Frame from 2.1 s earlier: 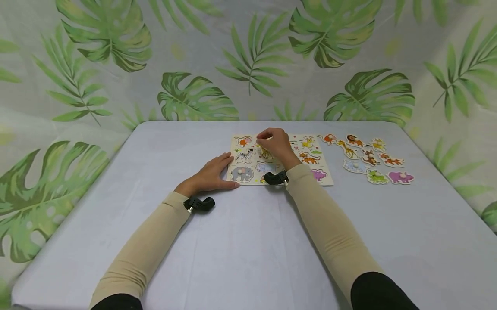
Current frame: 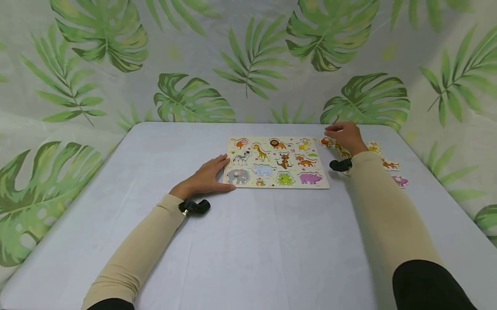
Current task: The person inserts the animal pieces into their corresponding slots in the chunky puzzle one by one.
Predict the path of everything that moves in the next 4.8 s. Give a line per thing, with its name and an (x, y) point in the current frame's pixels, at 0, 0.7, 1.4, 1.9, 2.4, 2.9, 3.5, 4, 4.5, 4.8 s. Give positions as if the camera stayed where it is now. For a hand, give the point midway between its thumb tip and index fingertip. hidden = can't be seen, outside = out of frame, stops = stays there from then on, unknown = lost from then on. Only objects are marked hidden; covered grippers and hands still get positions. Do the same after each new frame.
orange bird puzzle piece: (326, 141) (325, 141) (324, 142) (324, 142) (324, 141) (319, 136) (302, 132) (286, 135) (274, 134) (266, 135)
right hand: (328, 132) (329, 138) (328, 141) (328, 140) (329, 140) (323, 134) (307, 130) (290, 134) (278, 134) (270, 135)

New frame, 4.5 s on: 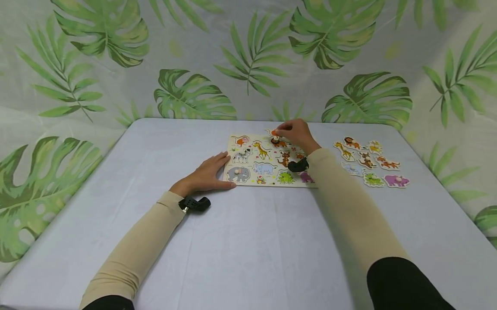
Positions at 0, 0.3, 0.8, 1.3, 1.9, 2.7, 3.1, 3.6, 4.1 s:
orange bird puzzle piece: (276, 133) (267, 133) (260, 135) (252, 136) (246, 137) (242, 140) stops
right hand: (279, 132) (272, 133) (265, 134) (256, 135) (249, 137) (246, 138) stops

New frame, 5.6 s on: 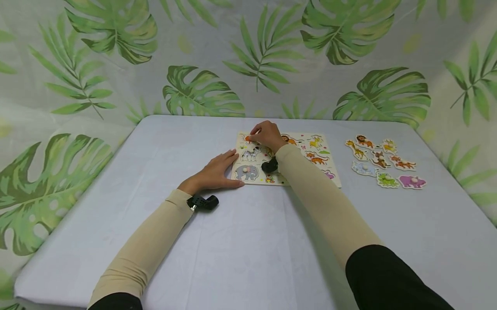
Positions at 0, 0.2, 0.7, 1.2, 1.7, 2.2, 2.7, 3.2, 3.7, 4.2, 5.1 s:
right hand: (253, 137) (253, 137) (258, 132) (266, 131) (273, 132) (291, 130) (309, 133) (328, 128) (342, 126) (351, 130) (358, 142)

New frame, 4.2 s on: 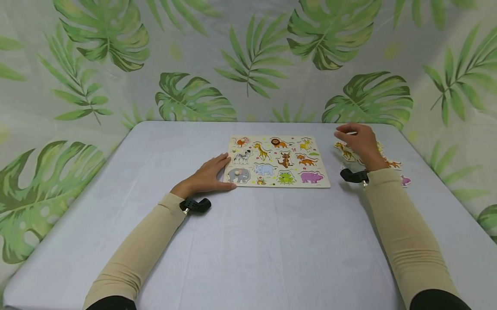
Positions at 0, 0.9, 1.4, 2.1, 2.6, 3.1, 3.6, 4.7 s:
right hand: (338, 132) (345, 143) (345, 145) (345, 146) (345, 147) (344, 147) (344, 147) (342, 143)

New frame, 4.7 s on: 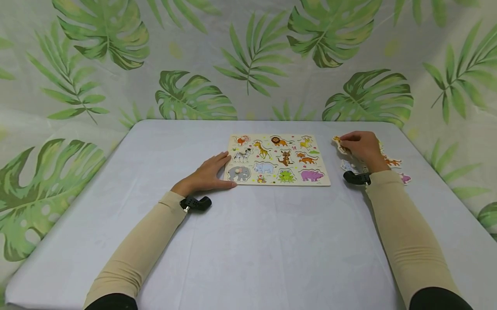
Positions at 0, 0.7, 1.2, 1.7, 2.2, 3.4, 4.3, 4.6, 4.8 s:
yellow giraffe puzzle piece: (342, 146) (338, 142) (332, 142) (324, 142) (315, 144) (295, 140) (277, 136) (272, 136) (270, 136)
right hand: (342, 141) (338, 138) (331, 136) (323, 137) (315, 139) (295, 135) (276, 132) (271, 132) (269, 132)

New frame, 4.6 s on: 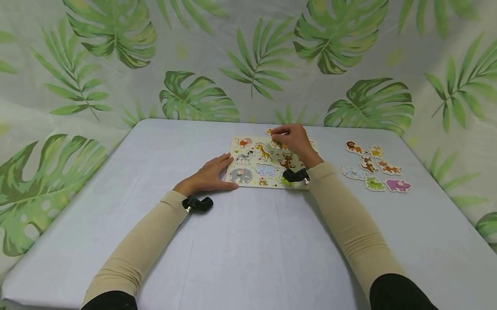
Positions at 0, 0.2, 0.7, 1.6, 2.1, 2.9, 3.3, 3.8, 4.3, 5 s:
yellow giraffe puzzle piece: (275, 139) (274, 138) (270, 138) (268, 142) (265, 147) (265, 150) stops
right hand: (275, 135) (273, 135) (269, 134) (268, 138) (266, 142) (266, 147) stops

